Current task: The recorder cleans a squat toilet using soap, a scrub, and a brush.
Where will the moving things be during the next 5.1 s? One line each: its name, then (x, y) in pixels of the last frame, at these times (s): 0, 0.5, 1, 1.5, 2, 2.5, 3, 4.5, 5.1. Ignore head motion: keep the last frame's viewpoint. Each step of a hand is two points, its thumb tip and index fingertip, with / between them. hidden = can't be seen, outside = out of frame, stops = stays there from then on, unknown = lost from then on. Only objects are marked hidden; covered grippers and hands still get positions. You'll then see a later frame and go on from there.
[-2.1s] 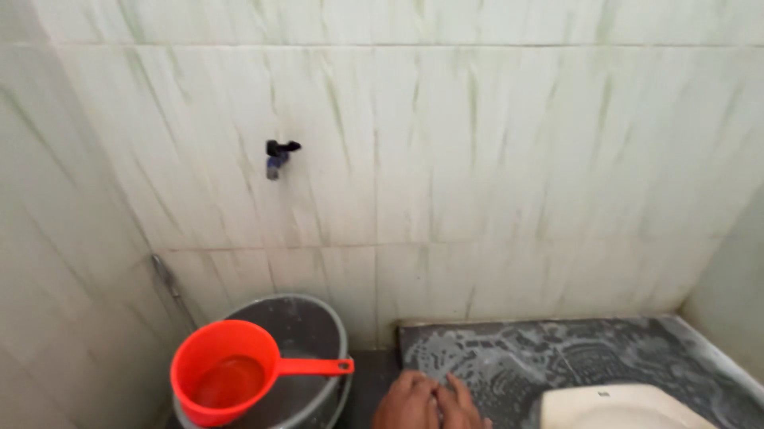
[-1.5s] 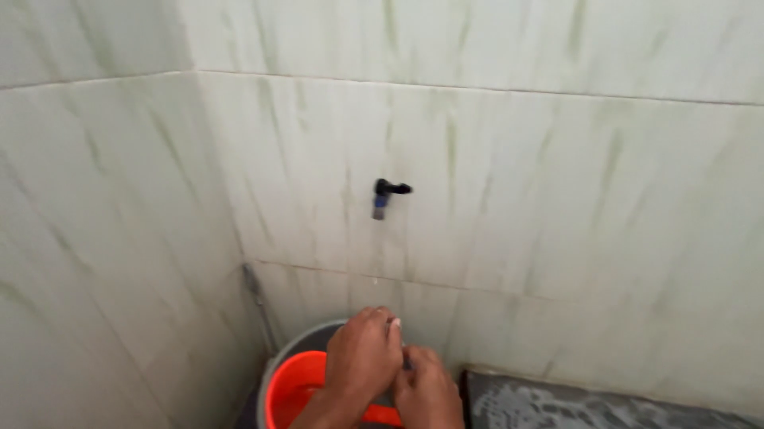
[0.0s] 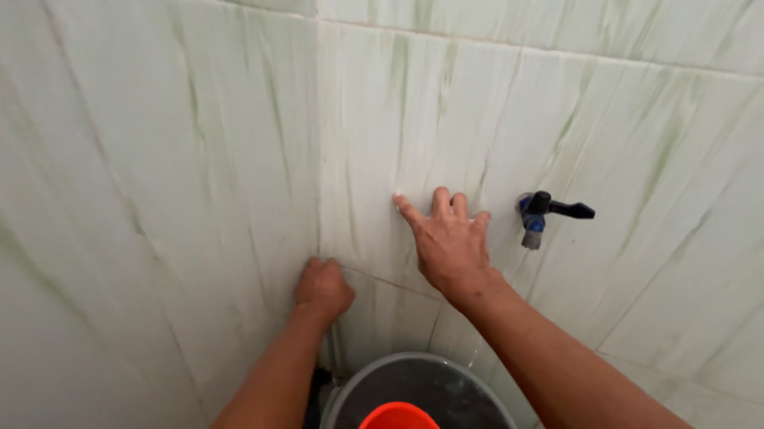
grey toilet brush with teal bristles: (332, 343) (324, 352) (317, 350) outside outside outside outside outside outside
left hand: (339, 287)/(332, 275) (333, 302)/(327, 300) (328, 273)/(335, 256) outside unknown
right hand: (435, 243)/(400, 198) (435, 241)/(400, 204) (407, 292)/(400, 237) outside unknown

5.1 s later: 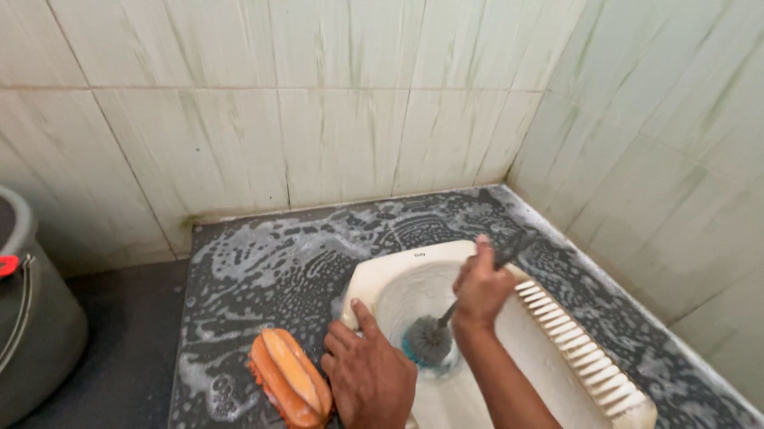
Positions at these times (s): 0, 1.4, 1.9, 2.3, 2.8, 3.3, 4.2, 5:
grey toilet brush with teal bristles: (454, 307) (443, 301) (474, 298) (466, 284) (458, 283) (440, 298) (452, 306) (455, 299)
right hand: (492, 235)/(483, 266) (448, 228)/(452, 260) (496, 232)/(500, 269) (482, 219)/(480, 256) (476, 216)/(469, 246) (471, 226)/(466, 252) (486, 235)/(482, 264) (469, 228)/(469, 252)

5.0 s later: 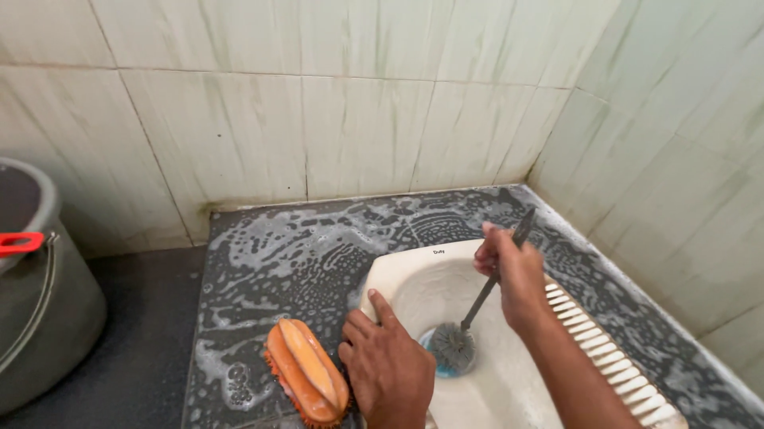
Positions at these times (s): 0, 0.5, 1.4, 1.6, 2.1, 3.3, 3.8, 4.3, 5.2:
grey toilet brush with teal bristles: (480, 300) (460, 304) (444, 309) (469, 322) (441, 312) (482, 317) (506, 290) (500, 329) (445, 310)
right hand: (496, 225)/(496, 251) (467, 218)/(483, 247) (437, 219)/(450, 250) (526, 225)/(502, 257) (424, 230)/(448, 260) (505, 205)/(498, 249) (523, 174)/(512, 227) (595, 252)/(563, 274) (404, 220)/(434, 247)

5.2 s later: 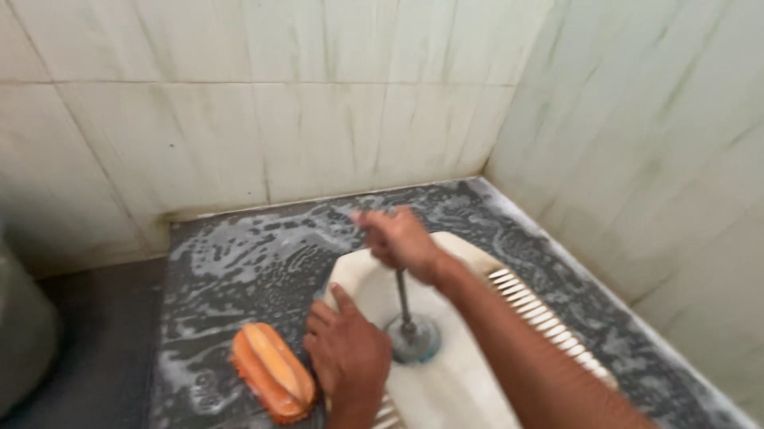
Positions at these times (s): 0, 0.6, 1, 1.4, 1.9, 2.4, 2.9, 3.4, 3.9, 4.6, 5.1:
grey toilet brush with teal bristles: (403, 298) (405, 323) (425, 318) (446, 301) (420, 303) (430, 320) (452, 309) (464, 296) (441, 288) (411, 311) (427, 311)
left hand: (358, 321)/(331, 287) (355, 321)/(327, 285) (377, 360)/(339, 306) (371, 375)/(336, 319) (369, 372)/(336, 318) (366, 370)/(335, 317) (365, 366)/(333, 316) (364, 367)/(332, 313) (366, 368)/(333, 314) (367, 362)/(333, 312) (368, 361)/(336, 310)
right hand: (360, 217)/(390, 240) (369, 234)/(374, 263) (418, 227)/(421, 266) (502, 207)/(485, 241) (422, 198)/(425, 235) (436, 223)/(441, 257) (473, 212)/(478, 250) (473, 187)/(469, 232) (458, 187)/(447, 231) (450, 202)/(444, 245) (480, 216)/(475, 254)

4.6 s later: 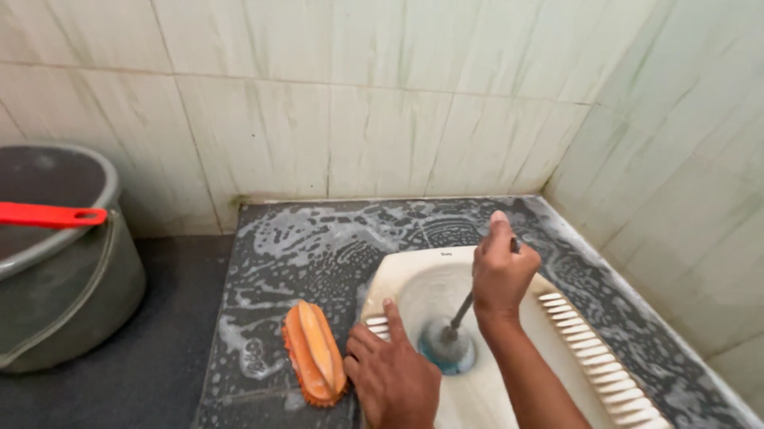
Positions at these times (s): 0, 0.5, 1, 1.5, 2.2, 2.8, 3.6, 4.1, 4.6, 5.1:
grey toilet brush with teal bristles: (463, 309) (479, 312) (482, 319) (484, 319) (502, 326) (499, 334) (494, 386) (516, 382) (503, 368) (491, 363)
right hand: (518, 211)/(505, 252) (547, 229)/(536, 265) (550, 239)/(543, 278) (530, 236)/(529, 276) (534, 241)/(536, 284) (565, 281)/(549, 313) (515, 391)/(497, 402) (572, 427)/(539, 392) (547, 398)/(530, 391) (539, 401)/(518, 392)

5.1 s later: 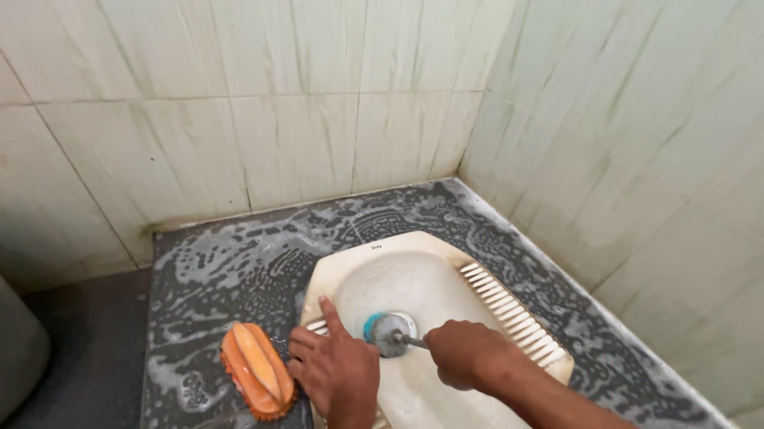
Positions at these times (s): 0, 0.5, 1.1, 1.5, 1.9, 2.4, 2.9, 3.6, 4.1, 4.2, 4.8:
grey toilet brush with teal bristles: (415, 342) (416, 341) (417, 350) (422, 352) (422, 354) (425, 363) (419, 359) (420, 362) (414, 356) (421, 347) (426, 325)
right hand: (457, 364)/(441, 361) (458, 351)/(453, 350) (446, 374)/(439, 368) (447, 372)/(446, 372) (454, 380)/(438, 359) (444, 383)/(441, 380) (440, 382)/(441, 381) (442, 379)/(444, 382) (433, 370)/(439, 373) (453, 366)/(455, 368) (464, 330)/(463, 330)

